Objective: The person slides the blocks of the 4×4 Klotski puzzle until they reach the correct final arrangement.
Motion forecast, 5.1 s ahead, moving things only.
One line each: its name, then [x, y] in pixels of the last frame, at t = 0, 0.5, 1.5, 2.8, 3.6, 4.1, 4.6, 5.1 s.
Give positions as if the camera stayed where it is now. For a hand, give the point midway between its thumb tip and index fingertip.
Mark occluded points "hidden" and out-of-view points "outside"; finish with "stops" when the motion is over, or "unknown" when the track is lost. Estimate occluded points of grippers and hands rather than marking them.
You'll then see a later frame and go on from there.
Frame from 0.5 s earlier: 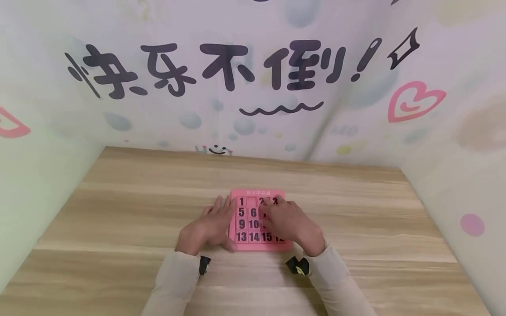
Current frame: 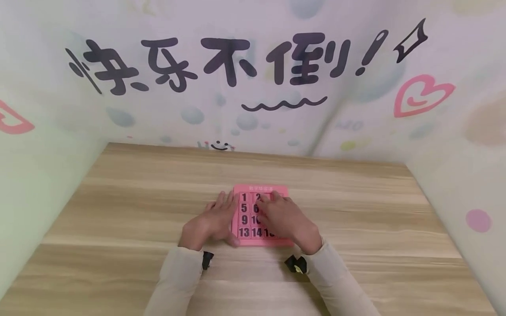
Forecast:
pink number 3 tile: hidden hidden [278, 197] [268, 198] stops
pink number 4 tile: hidden hidden [279, 209] hidden [278, 209] [278, 208] [278, 200] [278, 198]
right hand: [255, 209] [252, 209] [278, 206] [267, 207] [279, 218] [282, 222] [277, 216] [275, 206]

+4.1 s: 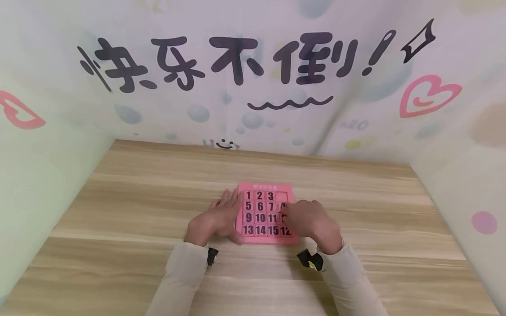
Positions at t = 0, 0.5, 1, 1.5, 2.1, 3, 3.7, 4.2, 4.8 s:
pink number 4 tile: [283, 206] [282, 198] stops
pink number 8 tile: [284, 219] [284, 219] [284, 219] [284, 218] [284, 218] [284, 211] stops
right hand: [287, 220] [281, 214] [279, 204] [282, 224] [283, 230] [281, 222] [282, 218] [288, 239] [286, 242]

